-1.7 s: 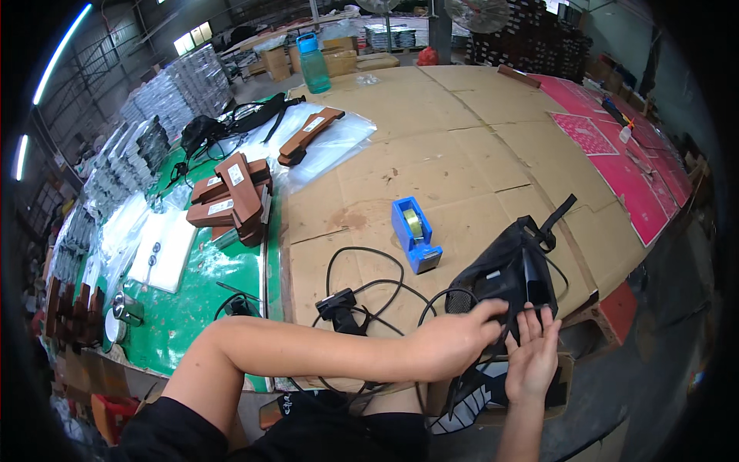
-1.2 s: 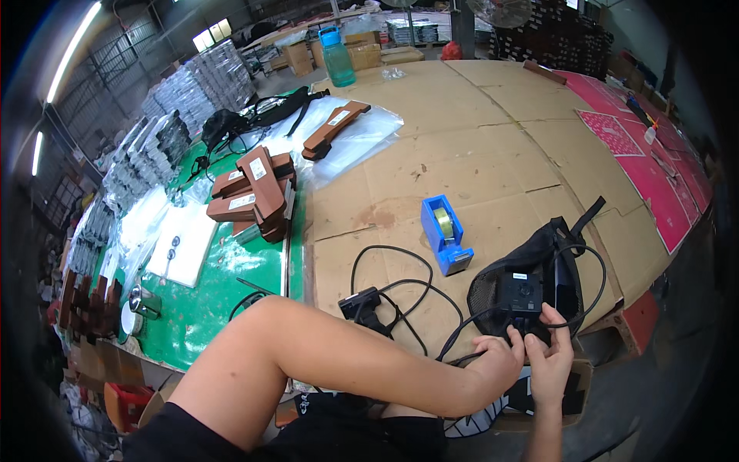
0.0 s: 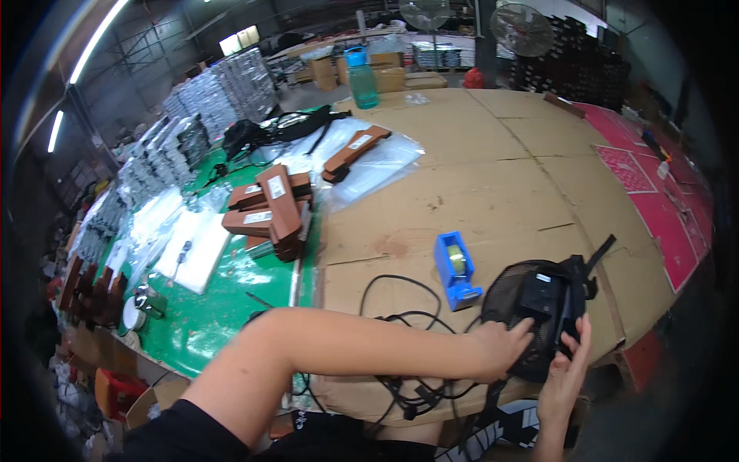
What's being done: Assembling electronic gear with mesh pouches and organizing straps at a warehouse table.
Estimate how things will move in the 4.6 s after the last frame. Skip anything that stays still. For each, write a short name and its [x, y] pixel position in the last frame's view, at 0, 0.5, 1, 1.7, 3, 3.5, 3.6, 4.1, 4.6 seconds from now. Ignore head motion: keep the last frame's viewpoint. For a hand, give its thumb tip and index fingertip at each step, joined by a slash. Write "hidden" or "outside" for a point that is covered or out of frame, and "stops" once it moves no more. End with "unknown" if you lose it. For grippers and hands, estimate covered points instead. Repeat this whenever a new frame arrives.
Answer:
black mesh waist pouch: [536, 314] [533, 316] [538, 325] [537, 322] [524, 346] [512, 355] stops
bundle of black cables: [413, 352] [438, 349] [434, 389] stops
left hand: [498, 372]/[526, 333] [447, 439]/[454, 425] [498, 300]/[503, 278] [494, 288]/[490, 283] [520, 318]/[527, 317] [531, 299]/[525, 286] [533, 293]/[530, 284] [538, 288]/[535, 284] [544, 301]/[546, 286]
right hand: [560, 359]/[585, 319] [505, 375]/[505, 370] [566, 372]/[588, 354] [569, 370]/[570, 365] [557, 308]/[569, 285] [550, 310]/[552, 302] [552, 299]/[555, 290] [543, 292]/[541, 277] [551, 276]/[549, 275]

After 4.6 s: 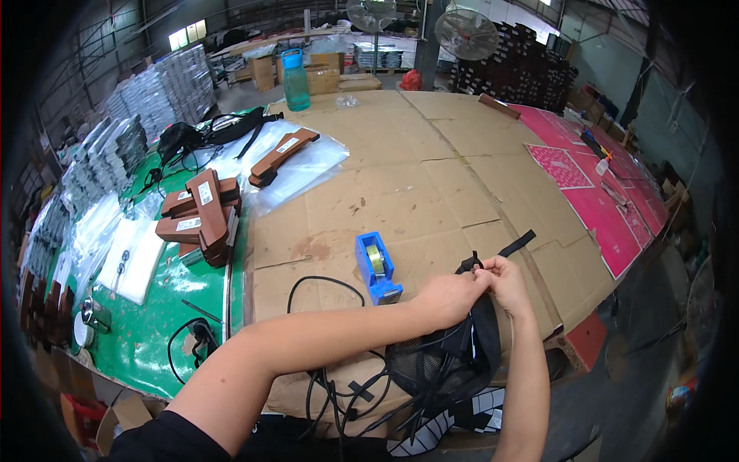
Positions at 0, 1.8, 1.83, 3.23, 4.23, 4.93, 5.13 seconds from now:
black mesh waist pouch: [448, 346] [454, 316] [455, 316] [461, 312] [465, 303] [464, 305] [459, 307]
left hand: [471, 295]/[471, 281] [467, 239]/[462, 235] [466, 240]/[461, 236] [473, 308]/[465, 277] [462, 318]/[437, 305] [458, 346]/[454, 324] [455, 343]/[462, 323]
right hand: [477, 271]/[475, 270] [491, 301]/[489, 297] [492, 306]/[489, 302] [483, 306]/[481, 299] [456, 356]/[467, 338] [473, 324]/[475, 324] [475, 308]/[489, 289]

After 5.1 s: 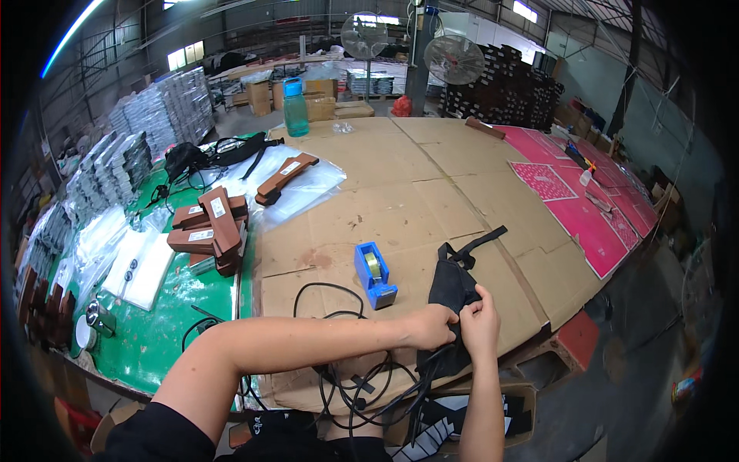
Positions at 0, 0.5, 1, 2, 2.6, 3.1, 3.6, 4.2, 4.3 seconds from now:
black mesh waist pouch: [450, 306] [452, 314] [448, 320] [456, 299] [453, 287] stops
left hand: [449, 337]/[454, 320] [448, 312]/[454, 307] [459, 294]/[467, 289] [456, 258]/[456, 256] [454, 317]/[443, 313] [449, 360]/[452, 335] [428, 356]/[426, 343] [449, 322]/[455, 317] [449, 323]/[452, 319]
right hand: [466, 307]/[477, 289] [470, 301]/[477, 292] [468, 310]/[475, 296] [461, 343]/[463, 340] [477, 334]/[476, 330] [474, 333]/[474, 330] [453, 354]/[455, 350] [461, 341]/[464, 338] [464, 338]/[467, 336]

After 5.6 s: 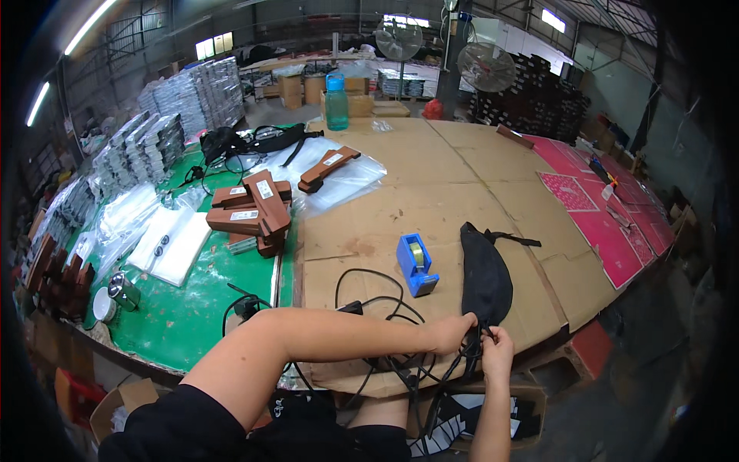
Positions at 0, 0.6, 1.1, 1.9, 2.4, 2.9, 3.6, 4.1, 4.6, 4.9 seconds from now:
left hand: [460, 337]/[470, 326] [460, 322]/[467, 314] [464, 328]/[481, 318] [470, 335]/[477, 328] [469, 338]/[471, 330] [466, 336]/[467, 327] [463, 331]/[468, 324] [484, 307]/[491, 302] [485, 303]/[488, 301] [486, 299]/[490, 293]
right hand: [482, 337]/[483, 334] [462, 343]/[487, 330] [480, 341]/[494, 325] [479, 345]/[490, 330] [476, 344]/[487, 329] [472, 347]/[493, 319] [469, 342]/[481, 318] [487, 317]/[488, 315] [491, 316]/[493, 318] [490, 328]/[495, 322]

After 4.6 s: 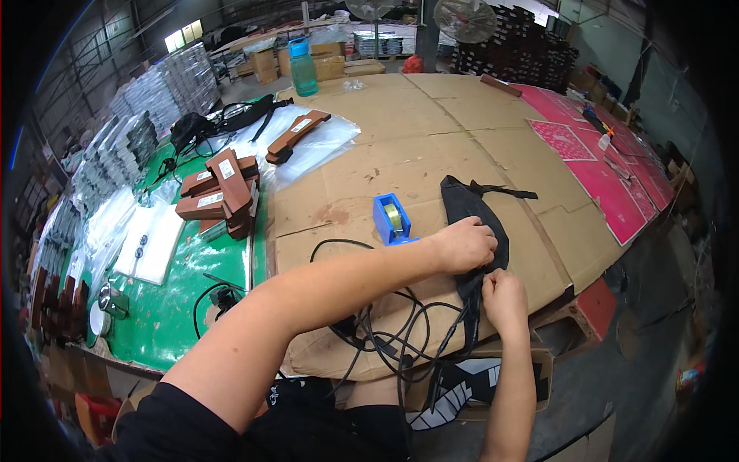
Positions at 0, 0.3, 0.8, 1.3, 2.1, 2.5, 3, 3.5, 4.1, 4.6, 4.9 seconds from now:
bundle of black cables: [404, 329] [404, 329] [402, 336] [395, 338] [393, 344] [392, 334] [391, 330] [381, 335] [372, 329] [381, 320] [368, 322]
left hand: [476, 266]/[480, 263] [477, 261]/[481, 255] [441, 318]/[440, 313] [446, 329]/[452, 332] [445, 338]/[441, 322] [453, 362]/[448, 366] [429, 313]/[424, 307] [434, 312]/[446, 301] [415, 304]/[427, 302] [395, 414]/[416, 382] [293, 446]/[319, 424]
right hand: [485, 280]/[488, 282] [484, 294]/[490, 287] [473, 316]/[479, 300] [467, 308]/[472, 298] [498, 302]/[488, 296] [476, 322]/[492, 293] [448, 328]/[457, 318] [445, 309]/[450, 310] [450, 308]/[460, 316] [480, 307]/[493, 305] [498, 324]/[503, 315]

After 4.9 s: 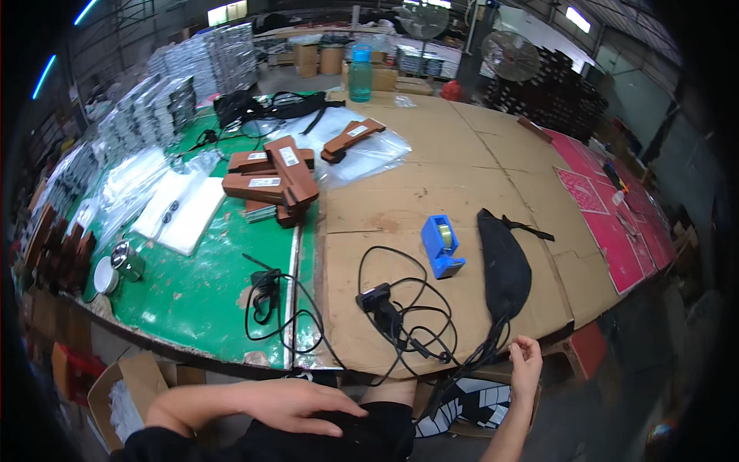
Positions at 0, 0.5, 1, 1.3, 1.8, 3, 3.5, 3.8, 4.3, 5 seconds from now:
black mesh waist pouch: [505, 268] [502, 260] [570, 270] [641, 292] [652, 346] [554, 417] [557, 420] [561, 412] [529, 405] [518, 365]
bundle of black cables: [418, 329] [418, 329] [425, 322] [448, 332] [471, 362] [451, 355] [452, 354] [455, 359] [440, 389] [439, 401]
left hand: [337, 434]/[364, 415] [329, 412]/[344, 398] [327, 407]/[340, 398] [349, 411]/[362, 403] [383, 410]/[393, 396] [511, 456]/[532, 429] outside/[501, 452] [530, 424]/[532, 383] [543, 354]/[537, 346] [538, 291]/[545, 299]
right hand: [513, 346]/[517, 339] [490, 288]/[522, 253] [586, 277]/[581, 274] [657, 314]/[649, 306] [668, 362]/[659, 353] [562, 435]/[557, 427] [559, 445]/[567, 429] [556, 448]/[576, 426] [532, 453]/[557, 412] [496, 436]/[480, 418]

